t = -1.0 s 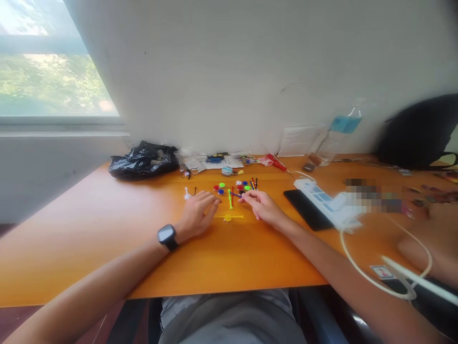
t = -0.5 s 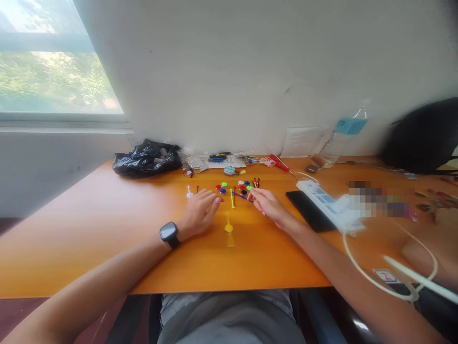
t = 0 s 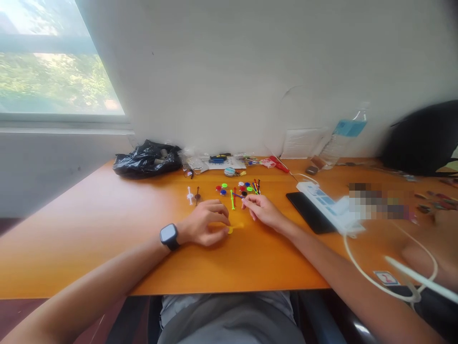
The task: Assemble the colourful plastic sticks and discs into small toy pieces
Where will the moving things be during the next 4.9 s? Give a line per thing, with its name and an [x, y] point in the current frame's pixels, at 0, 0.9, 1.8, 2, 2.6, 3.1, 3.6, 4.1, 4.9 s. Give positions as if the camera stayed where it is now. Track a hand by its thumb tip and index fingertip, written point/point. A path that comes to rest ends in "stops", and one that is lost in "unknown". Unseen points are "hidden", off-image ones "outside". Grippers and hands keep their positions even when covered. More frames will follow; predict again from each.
yellow stick-and-disc spinner: [230, 229] hidden [229, 213] [229, 214] [229, 214] [229, 214] [229, 214] [231, 216] hidden
left hand: [228, 230]/[229, 230] [230, 215]/[231, 216] [230, 216]/[228, 211] [224, 203]/[224, 203] [222, 201]/[224, 203] [222, 201]/[222, 206] [232, 216]/[237, 209] [229, 217]/[233, 217] [210, 199]/[209, 204]
right hand: [241, 199]/[244, 210] [234, 213]/[230, 213] [244, 195]/[241, 200] [244, 193]/[241, 200] [247, 189]/[246, 206] [246, 191]/[245, 206] [246, 192]/[245, 207] [245, 194]/[244, 208] [238, 213]/[233, 208]

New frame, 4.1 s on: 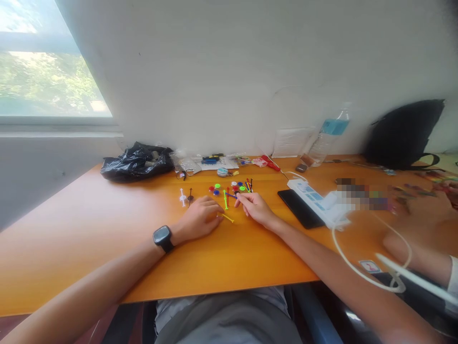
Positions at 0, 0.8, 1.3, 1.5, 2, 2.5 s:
left hand: [221, 217]/[225, 217] [202, 200]/[201, 205] [212, 203]/[210, 191] [218, 210]/[218, 189] [216, 211]/[222, 203] [218, 216]/[221, 212]
right hand: [236, 194]/[236, 208] [230, 213]/[225, 208] [230, 215]/[224, 208] [229, 216]/[223, 211] [237, 203]/[235, 198] [236, 205]/[236, 202]

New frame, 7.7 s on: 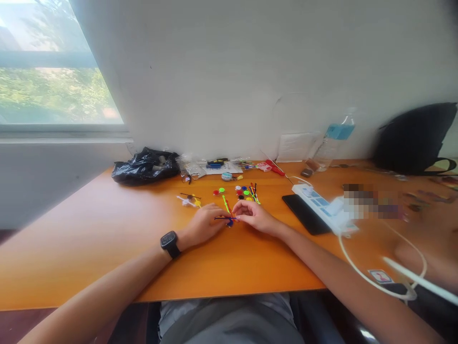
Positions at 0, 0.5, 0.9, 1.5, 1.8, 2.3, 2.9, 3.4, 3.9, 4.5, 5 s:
blue plastic stick: [225, 218] [225, 221] [224, 220] [228, 224] [228, 224] [230, 223] [229, 222] [231, 228] stops
red plastic stick: [229, 210] [229, 210] [229, 210] [229, 210] [229, 210] [229, 203] stops
left hand: [229, 221]/[233, 221] [229, 222]/[233, 223] [228, 223]/[232, 224] [230, 226]/[228, 228] [230, 227]/[227, 228] [229, 226]/[229, 226] [229, 225]/[230, 212] [219, 209]/[223, 210] [232, 224]/[234, 215] [237, 241]/[241, 226] [234, 230]/[236, 230]
right hand: [236, 218]/[235, 214] [235, 221]/[234, 219] [234, 222]/[233, 222] [235, 222]/[234, 222] [234, 223]/[234, 223] [234, 210]/[232, 218] [237, 200]/[232, 206] [240, 204]/[262, 232] [238, 200]/[252, 221] stops

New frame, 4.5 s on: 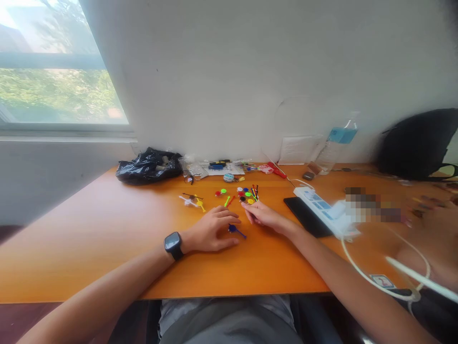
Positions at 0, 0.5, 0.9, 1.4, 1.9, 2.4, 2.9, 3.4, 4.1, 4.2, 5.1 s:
blue plastic stick: [235, 230] [235, 229] [209, 193] [209, 202] [209, 211] [209, 211] [209, 211] [209, 211] [209, 211] [209, 211] hidden
blue plastic disc: [233, 228] [232, 226] [207, 193] [207, 203] [208, 213] [208, 213] [208, 213] [208, 213] [208, 213] [208, 213] hidden
red plastic disc: [218, 193] [218, 193] [218, 193] [218, 193] [218, 193] [217, 194] [220, 207] [224, 221] [228, 229] [229, 231] [229, 218]
neon green plastic stick: [227, 201] [227, 201] [227, 201] [227, 201] [227, 203] [224, 201] [229, 205] [231, 211] stops
white stick-and-disc spinner: [188, 202] [188, 202] [183, 204] [176, 208] [181, 207] stops
left hand: [239, 242]/[243, 227] [236, 231]/[238, 231] [214, 198]/[217, 197] [210, 201]/[204, 208] [217, 208]/[221, 194] [221, 211]/[223, 198] [224, 214]/[223, 205] [225, 221]/[229, 225] [233, 235]/[236, 235] [235, 238]/[236, 235] [236, 225]/[234, 218]
right hand: [239, 202]/[253, 223] [239, 204]/[251, 224] [239, 205]/[248, 225] [235, 215]/[239, 222] [227, 227]/[220, 213] [229, 223]/[225, 213] [232, 219]/[230, 216] [240, 213]/[233, 215] [238, 216]/[230, 211] [237, 217]/[230, 212] [242, 202]/[240, 201]

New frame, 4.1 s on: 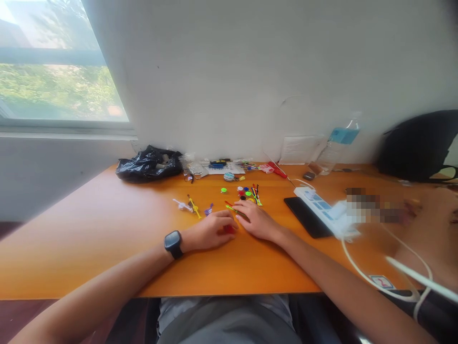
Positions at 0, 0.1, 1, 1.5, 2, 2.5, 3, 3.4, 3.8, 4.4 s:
red plastic stick: [229, 204] [229, 204] [235, 199] [229, 209] [231, 212] [229, 214] [228, 218] [227, 220] [231, 218] [231, 213]
red plastic disc: [228, 228] [230, 229] [230, 216] [228, 210] [229, 212] [228, 215] [229, 217] [229, 216] [231, 213] [230, 207]
left hand: [234, 234]/[236, 234] [236, 237]/[237, 234] [237, 224]/[235, 217] [235, 217]/[233, 212] [233, 217]/[234, 214] [230, 217]/[234, 214] [225, 221]/[232, 219] [231, 214]/[235, 212] [233, 215]/[232, 212] [229, 210]/[228, 206]
right hand: [239, 215]/[230, 210] [238, 216]/[230, 211] [243, 201]/[241, 200] [234, 213]/[232, 214] [234, 215]/[233, 216] [234, 215]/[233, 218] [233, 218]/[233, 218] [238, 211]/[237, 215] [239, 210]/[234, 203] [237, 225]/[237, 220]

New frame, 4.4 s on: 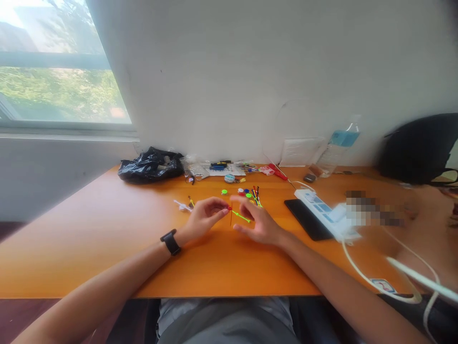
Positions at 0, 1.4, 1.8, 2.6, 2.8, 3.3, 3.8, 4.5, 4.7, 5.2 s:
red plastic stick: [231, 214] [206, 186] [207, 185] hidden hidden hidden hidden hidden hidden [214, 200]
red plastic disc: [230, 208] [205, 187] [205, 185] hidden hidden hidden hidden [210, 203] stops
neon green plastic stick: [241, 217] [237, 215] [236, 214] [237, 214] [238, 215] [234, 212] [233, 212] [231, 215] stops
left hand: [229, 211]/[228, 207] [211, 191]/[206, 191] [209, 190]/[195, 183] [206, 202]/[209, 199] [207, 202]/[208, 205] [220, 208]/[214, 201] [211, 208]/[218, 201] [213, 209]/[217, 202] [215, 211]/[216, 205] [211, 209]/[219, 203]
right hand: [237, 226]/[236, 221] [238, 213]/[245, 230] [238, 213]/[244, 230] [243, 217]/[247, 217] [246, 220]/[247, 219] [245, 211]/[244, 214] [243, 215]/[244, 218] stops

